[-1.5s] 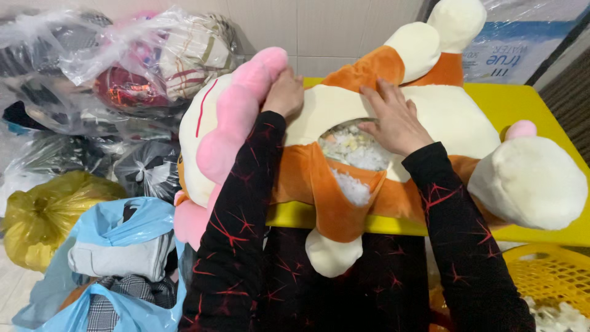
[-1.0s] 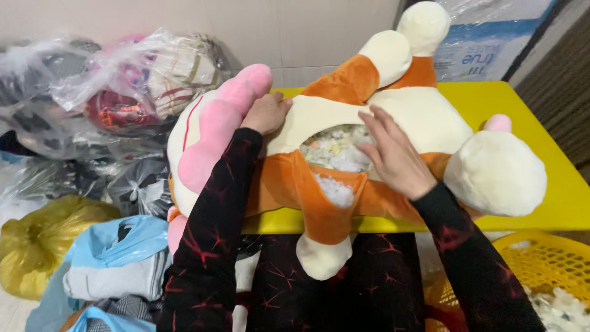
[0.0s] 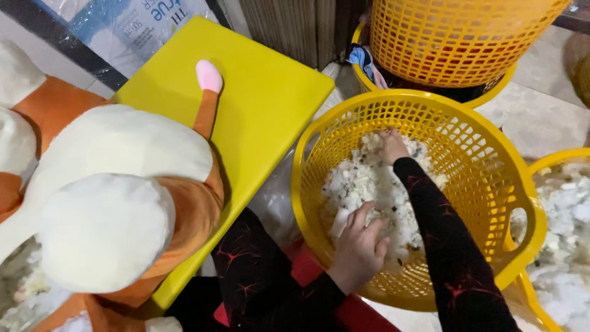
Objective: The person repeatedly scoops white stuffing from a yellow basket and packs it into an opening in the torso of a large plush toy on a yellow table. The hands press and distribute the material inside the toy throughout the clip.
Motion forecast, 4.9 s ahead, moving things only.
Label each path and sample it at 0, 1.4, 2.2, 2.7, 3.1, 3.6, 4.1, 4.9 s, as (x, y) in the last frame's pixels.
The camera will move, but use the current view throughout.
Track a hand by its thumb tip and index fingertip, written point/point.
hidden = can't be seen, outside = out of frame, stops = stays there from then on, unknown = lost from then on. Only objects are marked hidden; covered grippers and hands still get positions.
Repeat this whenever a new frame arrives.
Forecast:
orange and cream plush lion with pink mane: (37, 240) (37, 240) (37, 240) (63, 253) (64, 249) (41, 264) (30, 276) (51, 264)
clump of white stuffing: hidden (341, 242) outside outside hidden hidden hidden hidden
left hand: (384, 242)/(383, 225) (312, 285)/(312, 256) outside (62, 315)/(41, 306) (68, 276)/(49, 267) outside outside outside
right hand: (376, 154)/(378, 132) (348, 250)/(356, 209) (10, 327)/outside outside outside outside (27, 304)/(8, 291) (25, 291)/(7, 266)

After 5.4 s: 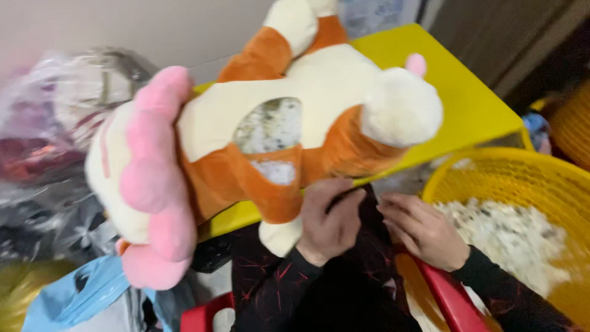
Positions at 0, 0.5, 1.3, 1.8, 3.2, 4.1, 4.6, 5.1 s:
orange and cream plush lion with pink mane: (267, 127) (267, 127) (267, 127) (267, 127) (279, 128) (281, 121) (287, 130) (286, 124)
clump of white stuffing: hidden hidden (527, 268) (555, 260) (282, 120) hidden hidden hidden
left hand: (350, 199)/(356, 185) (522, 272)/(538, 262) (509, 263)/(515, 249) (538, 272)/(541, 232) (272, 140)/(269, 129) (272, 114)/(269, 99) (250, 98)/(251, 48) (279, 121)/(255, 53)
right hand: (392, 223)/(385, 206) (500, 283)/(501, 275) (522, 285)/(516, 270) (551, 283)/(540, 232) (293, 111)/(289, 102) (296, 112)/(299, 86) (296, 100)/(295, 64) (305, 113)/(304, 65)

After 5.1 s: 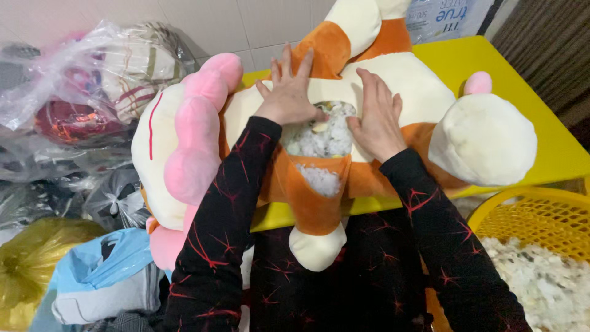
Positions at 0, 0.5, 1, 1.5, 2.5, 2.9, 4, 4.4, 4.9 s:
clump of white stuffing: hidden hidden hidden hidden outside (584, 305) (319, 128) (315, 125) (316, 142)
left hand: (319, 124)/(309, 52) (321, 123)/(336, 109) outside/(579, 315) outside/(539, 315) (587, 331)/(589, 316) (573, 308)/(571, 292) (327, 150)/(322, 107) (298, 131)/(298, 122) (305, 155)/(285, 162)
right hand: (349, 120)/(359, 72) (469, 269)/(472, 235) outside/(508, 316) outside/(459, 324) outside outside (340, 147)/(327, 108) (328, 130)/(324, 103) (327, 153)/(330, 152)

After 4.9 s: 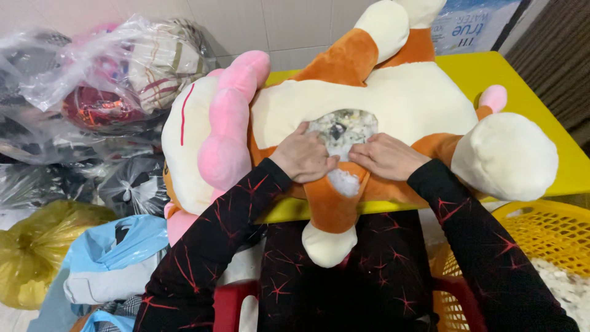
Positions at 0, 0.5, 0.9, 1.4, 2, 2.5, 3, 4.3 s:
left hand: (332, 160)/(310, 165) (298, 180)/(327, 137) (308, 197)/(333, 155) (302, 181)/(316, 171) (308, 185)/(331, 149) (305, 172)/(307, 158) (310, 178)/(318, 168) (303, 109)/(292, 64)
right hand: (354, 160)/(355, 159) (376, 189)/(364, 141) (366, 171)/(352, 160) (368, 166)/(366, 155) (336, 160)/(335, 134) (358, 165)/(357, 158) (364, 172)/(350, 163) (362, 127)/(385, 74)

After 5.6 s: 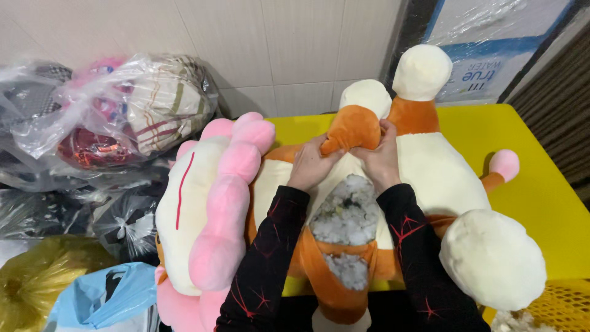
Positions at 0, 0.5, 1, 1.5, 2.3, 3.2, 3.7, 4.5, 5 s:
clump of white stuffing: hidden hidden hidden hidden hidden outside outside (423, 305) (365, 216)
left hand: (343, 149)/(334, 141) (338, 145)/(315, 120) (334, 213)/(320, 180) outside outside outside outside outside/(431, 300) (338, 240)/(349, 216)
right hand: (350, 147)/(377, 119) (346, 153)/(387, 114) (382, 264)/(397, 231) outside outside outside outside outside/(439, 305) (378, 214)/(378, 197)

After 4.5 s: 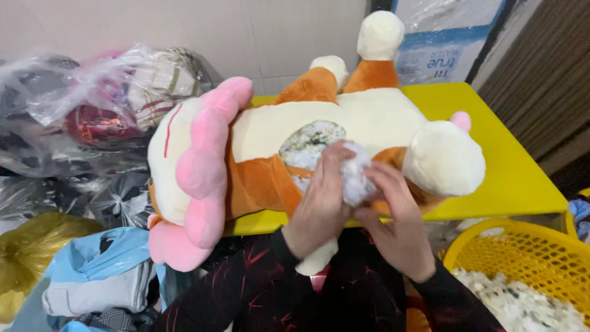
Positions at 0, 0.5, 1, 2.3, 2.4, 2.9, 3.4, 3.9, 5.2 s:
orange and cream plush lion with pink mane: (312, 149) (312, 149) (321, 145) (321, 149) (321, 144) (323, 143) (319, 156) stops
clump of white stuffing: (354, 175) (326, 143) (319, 152) (318, 154) hidden hidden hidden hidden hidden
left hand: (354, 195)/(351, 155) (303, 160)/(312, 141) (298, 157)/(297, 157) (288, 202)/(295, 166) (310, 206)/(315, 156) (310, 165)/(302, 148) (312, 124)/(285, 82) (307, 114)/(296, 104) (316, 100)/(310, 83)
right hand: (361, 217)/(369, 182) (336, 145)/(336, 130) (325, 174)/(321, 160) (344, 187)/(331, 160) (344, 189)/(323, 153) (345, 166)/(330, 141) (329, 119)/(336, 85) (336, 102)/(349, 76) (335, 102)/(361, 74)

